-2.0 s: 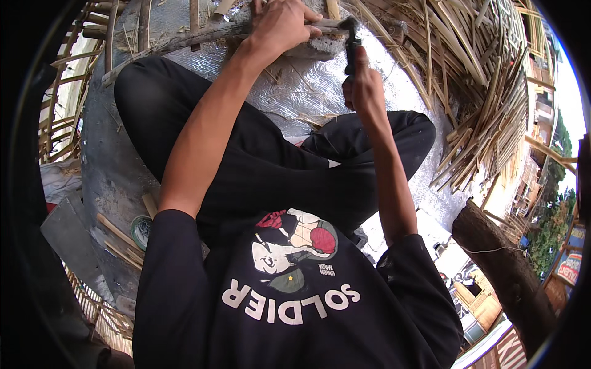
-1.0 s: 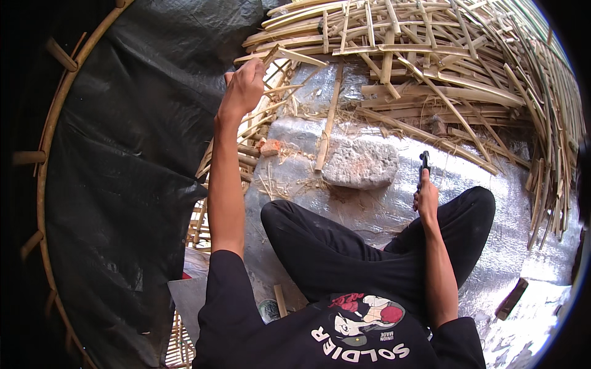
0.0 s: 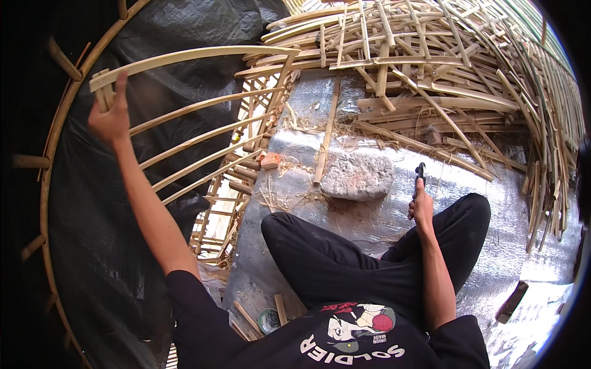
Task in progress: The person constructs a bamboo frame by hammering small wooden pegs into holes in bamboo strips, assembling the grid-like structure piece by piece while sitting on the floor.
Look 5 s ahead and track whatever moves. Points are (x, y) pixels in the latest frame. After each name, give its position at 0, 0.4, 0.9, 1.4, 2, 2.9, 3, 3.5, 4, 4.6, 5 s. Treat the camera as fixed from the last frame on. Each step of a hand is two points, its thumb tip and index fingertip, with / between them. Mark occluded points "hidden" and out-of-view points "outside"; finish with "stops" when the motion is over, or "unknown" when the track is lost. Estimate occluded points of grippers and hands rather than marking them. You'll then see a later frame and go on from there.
black claw hammer: (419, 181) (423, 184) (441, 191) (417, 188) (408, 194) (400, 193) (397, 188) (334, 193) (424, 203) (432, 205) (435, 206)
bamboo slat frame: (205, 120) (172, 188) (315, 220) (321, 226) (319, 229) (312, 224) (305, 218) (249, 176) (288, 187) (304, 194) (291, 195)
left hand: (127, 71)/(113, 79) (59, 59)/(67, 71) (350, 110)/(324, 116) (362, 140)/(334, 128) (295, 184)/(276, 191) (279, 181)/(286, 193) (273, 176)/(281, 188) (228, 111)/(231, 134) (286, 152)/(274, 171) (347, 201)/(318, 174) (363, 241)/(329, 195)
right hand: (420, 180)/(415, 200) (426, 178)/(419, 199) (450, 183)/(435, 198) (398, 198)/(411, 210) (389, 207)/(396, 213) (382, 203)/(385, 210) (379, 197)/(382, 204) (320, 204)/(324, 207) (412, 197)/(409, 211) (423, 198)/(420, 212) (429, 197)/(425, 210)

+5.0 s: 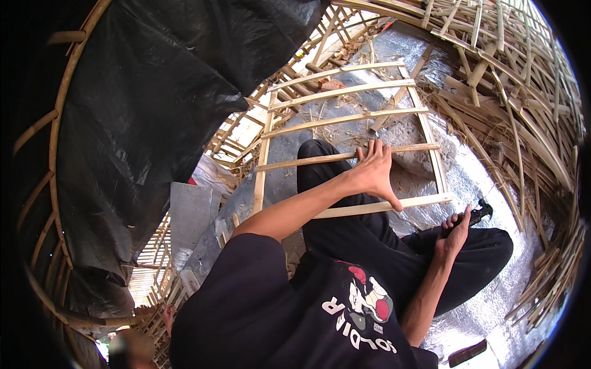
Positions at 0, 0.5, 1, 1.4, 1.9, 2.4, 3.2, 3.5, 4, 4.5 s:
black claw hammer: (472, 218) (469, 212) (463, 210) (448, 186) (454, 185) (459, 188) (474, 173) (464, 176) (460, 179) (464, 189)
bamboo slat frame: (347, 129) (341, 116) (355, 119) (353, 121) (343, 126) (342, 130) (344, 130) (346, 128) (348, 128) (353, 124)
left hand: (396, 212)/(383, 148) (402, 178)/(380, 119) (401, 183)/(382, 120) (405, 181)/(384, 118) stops
right hand: (472, 206)/(462, 216) (470, 199)/(461, 209) (456, 200)/(449, 214) (446, 189)/(434, 202) (449, 188)/(450, 205) (456, 189)/(459, 209) (479, 180)/(461, 202) (472, 170)/(457, 198) (467, 170)/(454, 193) (477, 180)/(458, 204)

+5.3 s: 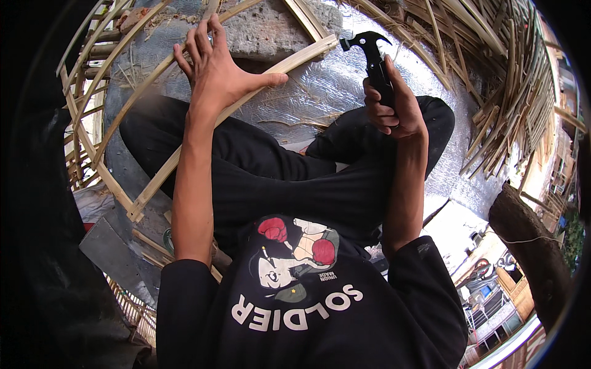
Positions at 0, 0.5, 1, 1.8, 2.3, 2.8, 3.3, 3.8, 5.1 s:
black claw hammer: (376, 71) (364, 61) (387, 53) (366, 74) (447, 54) (456, 80) (385, 82) (377, 74) hidden
bamboo slat frame: (171, 44) (168, 43) (164, 54) (165, 50) (165, 49) (170, 43) (198, 32) hidden hidden
left hand: (280, 80)/(217, 15) (282, 81)/(220, 13) (282, 78)/(210, 12) (290, 80)/(230, 11) (291, 79)/(227, 10) (294, 77)/(233, 7) (308, 61)/(278, 12) unknown
right hand: (392, 58)/(378, 95) (374, 47)/(380, 91) (391, 46)/(409, 95) (381, 62)/(381, 112) (483, 58)/(425, 86) (481, 100)/(417, 87) (398, 79)/(370, 99) (379, 70)/(363, 98) unknown

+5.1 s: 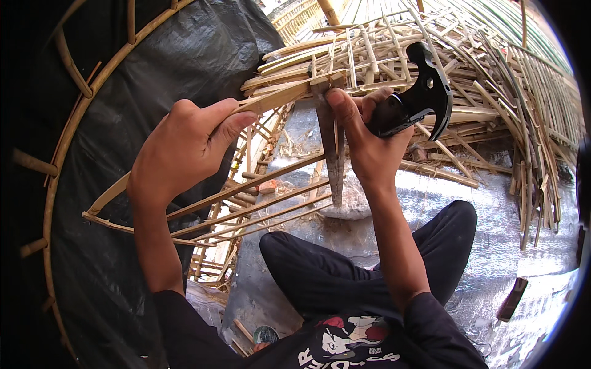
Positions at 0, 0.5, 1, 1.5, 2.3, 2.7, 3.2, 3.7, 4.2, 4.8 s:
black claw hammer: (411, 103) (425, 111) (399, 134) (383, 209) (378, 197) (377, 191) (404, 198) (381, 204) (389, 203) (376, 169)
bamboo slat frame: (235, 184) (237, 177) (233, 199) (279, 225) (298, 223) (303, 216) (290, 233) (290, 244) stops
left hand: (250, 115)/(229, 125) (262, 83)/(225, 116) (309, 85)/(268, 93) (339, 176)/(318, 174) (355, 215)/(345, 197) (338, 205)/(335, 199) (365, 210)/(353, 212) (368, 209)/(358, 214) (374, 209)/(362, 212) (374, 208)/(362, 212)
right hand: (331, 95)/(366, 118) (347, 87)/(382, 107) (360, 111)/(366, 134) (361, 192)/(363, 210) (364, 196)/(359, 204) (364, 192)/(361, 198) (399, 194)/(395, 208) (379, 205)/(388, 222) (390, 199)/(396, 222) (376, 162)/(380, 188)

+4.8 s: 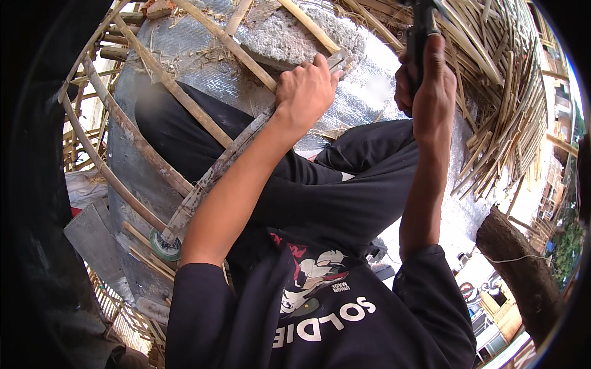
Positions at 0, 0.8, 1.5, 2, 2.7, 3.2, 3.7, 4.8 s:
black claw hammer: (419, 42) (391, 75) (378, 99) (370, 88) (348, 37) (341, 47) (350, 66) (339, 83)
bamboo slat frame: (189, 106) (189, 108) (191, 101) (239, 69) (240, 49) (245, 49) (236, 65) (266, 86)
left hand: (339, 74)/(316, 72) (341, 76)/(319, 75) (346, 74)/(313, 74) (347, 39)/(297, 51) (311, 18)/(270, 56) (316, 23)/(279, 56) (335, 42)/(294, 54) (375, 55)/(337, 16)
right hand: (439, 38)/(398, 65) (404, 71)/(384, 106) (389, 98)/(370, 118) (372, 100)/(361, 96) (331, 51)/(352, 26) (334, 61)/(335, 36) (361, 60)/(335, 56) (356, 71)/(317, 72)

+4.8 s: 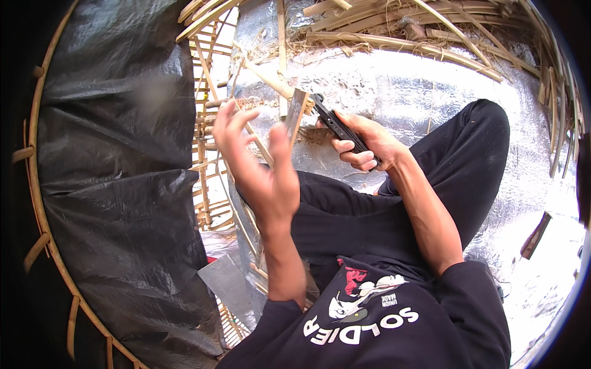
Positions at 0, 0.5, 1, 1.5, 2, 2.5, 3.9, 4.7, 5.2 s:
black claw hammer: (338, 127) (338, 110) (343, 125) (347, 118) (353, 115) stops
left hand: (275, 126)/(258, 114) (204, 264)/(238, 163) outside/(188, 340) outside/(195, 337) outside/(155, 342) outside/(132, 353) (275, 284)/(178, 187) outside/(429, 165) outside/(446, 171)
right hand: (343, 110)/(319, 128) (335, 102)/(329, 111) (338, 110)/(334, 118) (343, 103)/(338, 112) (347, 102)/(346, 109) (350, 99)/(349, 104) stops

